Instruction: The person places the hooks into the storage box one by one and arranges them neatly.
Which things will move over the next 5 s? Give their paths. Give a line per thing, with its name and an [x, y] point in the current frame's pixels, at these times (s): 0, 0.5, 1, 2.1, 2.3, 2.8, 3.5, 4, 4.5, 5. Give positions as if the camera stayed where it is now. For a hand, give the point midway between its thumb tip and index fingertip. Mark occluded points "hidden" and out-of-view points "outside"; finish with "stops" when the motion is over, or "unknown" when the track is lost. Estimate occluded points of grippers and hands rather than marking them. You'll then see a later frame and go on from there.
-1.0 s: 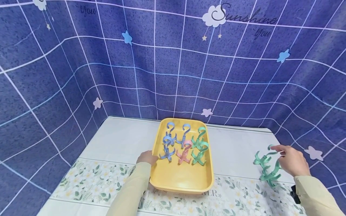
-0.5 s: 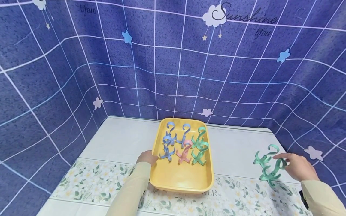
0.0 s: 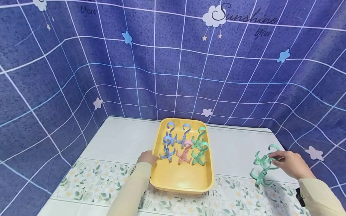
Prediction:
green plastic multi-prong hook: [263, 175] [264, 177] [257, 168] [204, 163] [192, 166] [172, 169] [170, 172] stops
right hand: [267, 159] [269, 163] [260, 157] [203, 147] [190, 150] [169, 157] [168, 161] [202, 155] [233, 155] [255, 150]

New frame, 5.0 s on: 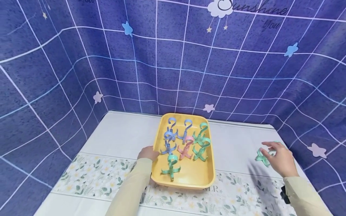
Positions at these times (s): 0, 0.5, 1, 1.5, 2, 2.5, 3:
green plastic multi-prong hook: [263, 157] [263, 157] [263, 156] [244, 157] [225, 155] [204, 157] [191, 166]
right hand: [258, 147] [275, 144] [266, 147] [252, 146] [232, 143] [209, 146] [193, 157]

